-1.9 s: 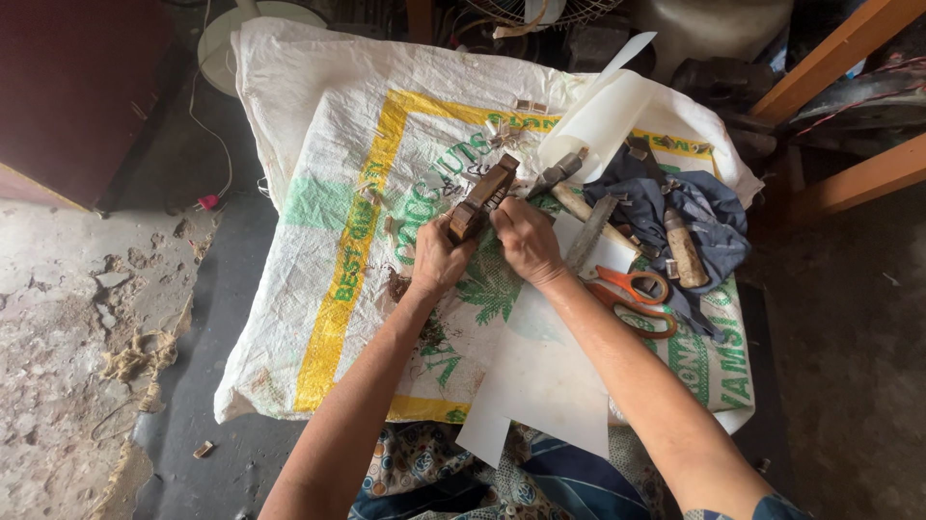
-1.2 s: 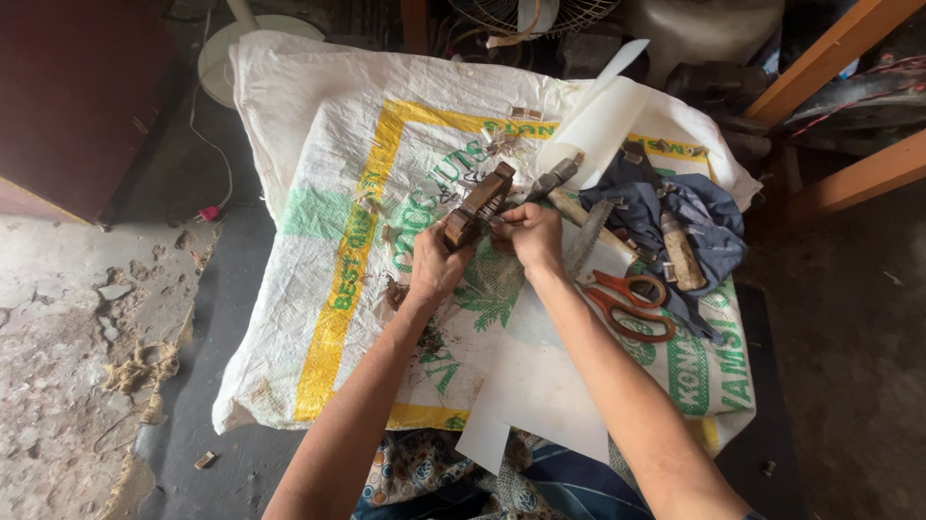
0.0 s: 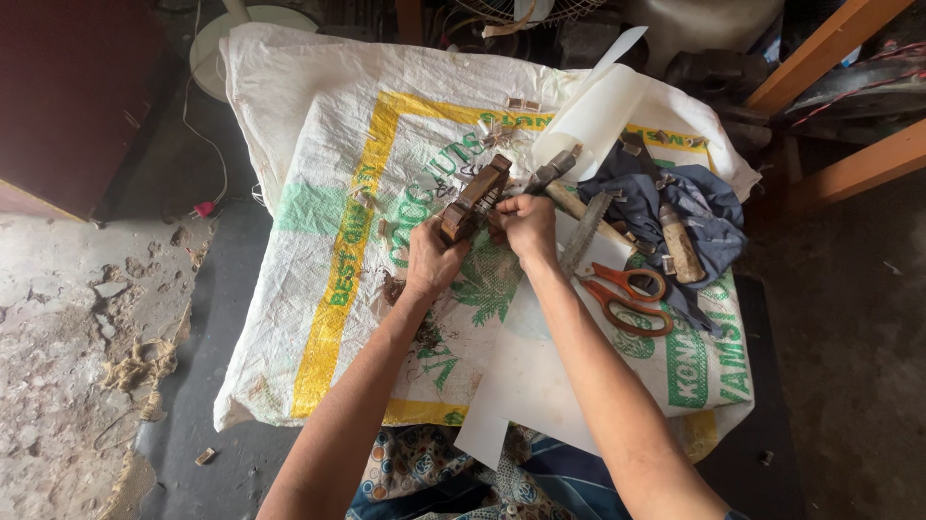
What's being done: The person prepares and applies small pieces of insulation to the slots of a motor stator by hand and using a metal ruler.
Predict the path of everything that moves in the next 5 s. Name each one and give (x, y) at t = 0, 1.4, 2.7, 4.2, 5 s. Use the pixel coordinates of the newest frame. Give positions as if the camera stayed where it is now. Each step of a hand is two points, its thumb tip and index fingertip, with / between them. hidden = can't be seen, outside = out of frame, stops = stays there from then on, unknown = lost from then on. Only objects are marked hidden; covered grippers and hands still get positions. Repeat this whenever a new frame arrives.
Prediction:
left hand: (462, 243)/(457, 237) (461, 240)/(457, 236) (462, 246)/(449, 166) (466, 245)/(450, 185) (473, 249)/(448, 173)
right hand: (492, 212)/(494, 210) (497, 208)/(508, 219) (486, 206)/(495, 186) (490, 211)/(494, 208) (496, 215)/(497, 220)

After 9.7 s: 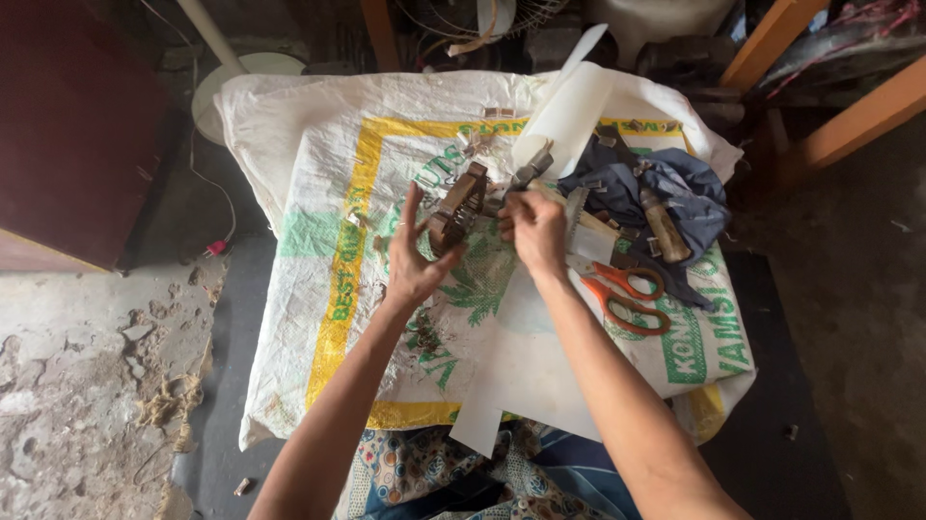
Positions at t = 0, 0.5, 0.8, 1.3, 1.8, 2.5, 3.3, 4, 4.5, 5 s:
left hand: (459, 247)/(410, 189) (457, 206)/(436, 205) (478, 195)/(457, 195) (482, 198)/(464, 192) (466, 190)/(460, 177) (450, 251)/(439, 206) (451, 251)/(440, 214) (450, 249)/(430, 208) (453, 249)/(443, 221) (439, 248)/(430, 214)
right hand: (510, 205)/(502, 203) (521, 239)/(515, 240) (514, 242)/(511, 242) (508, 244)/(509, 243) (492, 245)/(494, 240) (466, 252)/(462, 249) (480, 267)/(461, 247) stops

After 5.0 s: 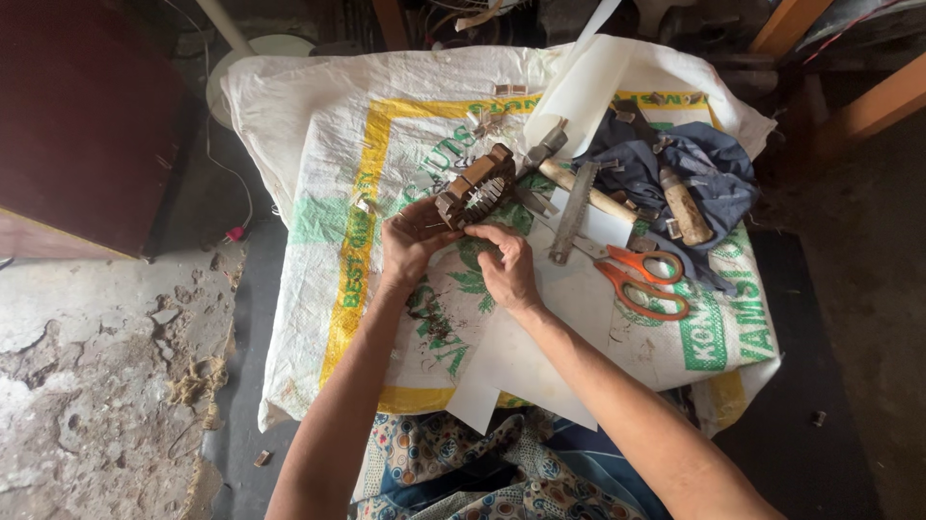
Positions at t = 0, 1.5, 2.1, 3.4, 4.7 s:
left hand: (452, 232)/(442, 198) (540, 258)/(527, 228) (524, 239)/(527, 245) (534, 259)/(525, 259) (529, 261)/(521, 261)
right hand: (490, 253)/(470, 230) (555, 247)/(554, 234) (540, 238)/(539, 234) (546, 250)/(535, 251) (539, 252)/(537, 251)

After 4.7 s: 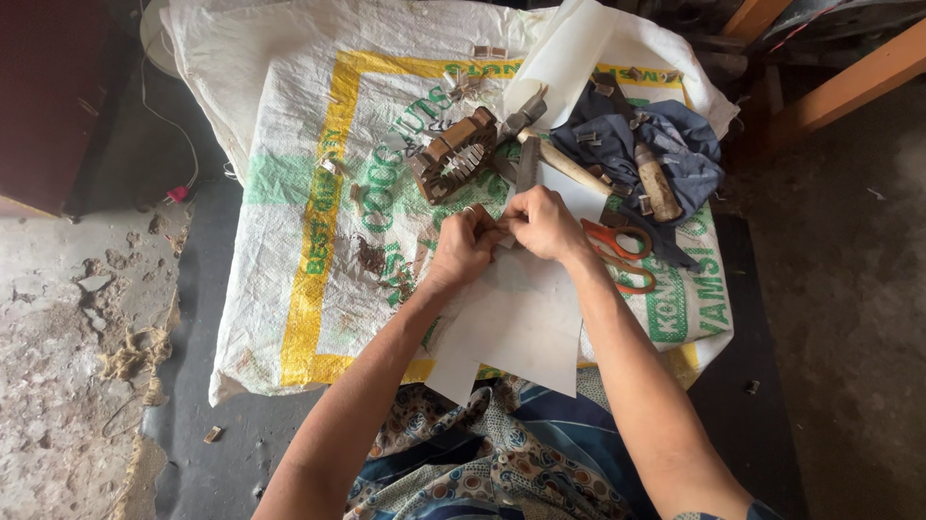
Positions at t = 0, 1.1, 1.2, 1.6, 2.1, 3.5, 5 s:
left hand: (502, 232)/(493, 232) (483, 228)/(486, 217) (480, 224)/(481, 210) (485, 211)/(483, 223) (482, 209)/(481, 221) (487, 220)/(483, 229) (483, 217)/(481, 221)
right hand: (511, 223)/(509, 222) (501, 232)/(503, 232) (499, 232)/(501, 230) (493, 223)/(493, 228) (489, 226)/(489, 229) (489, 231)/(494, 234) (504, 242)/(504, 240)

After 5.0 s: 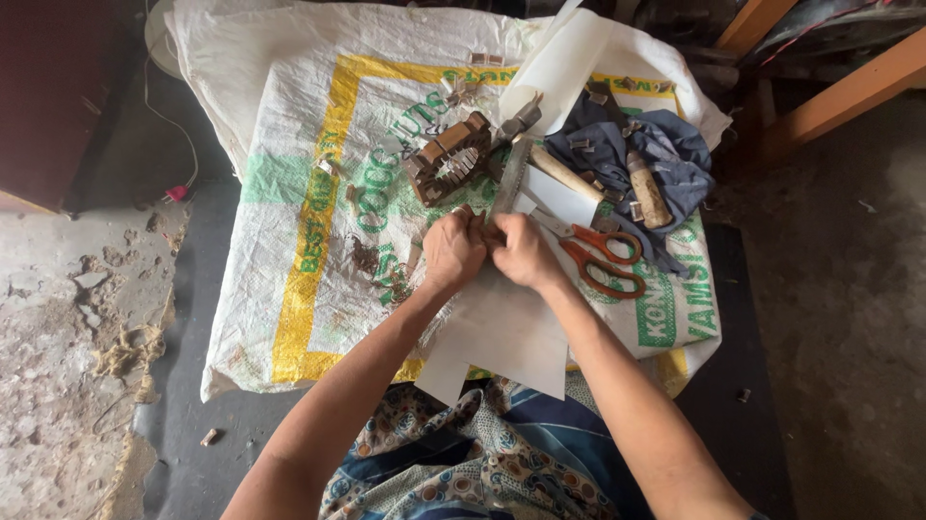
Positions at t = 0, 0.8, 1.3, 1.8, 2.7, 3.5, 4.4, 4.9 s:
metal ruler: (509, 181) (535, 167) (528, 189) (507, 181) (510, 177) (499, 179) (533, 166) (560, 180)
small white insulation piece: hidden (487, 240) (486, 242) (491, 243) (490, 237) (488, 242) (484, 230) (479, 220)
left hand: (477, 219)/(475, 223) (491, 270)/(480, 246) (486, 273)/(490, 246) (488, 275)/(486, 258) (499, 272)/(487, 264) (498, 274)/(487, 251) (490, 258)/(493, 231) (489, 238)/(481, 232)
right hand: (497, 244)/(497, 242) (516, 187)/(522, 197) (502, 226)/(509, 212) (489, 233)/(506, 209) (489, 217)/(501, 201) (491, 228)/(503, 206) (501, 204)/(509, 193) (516, 211)/(530, 197)

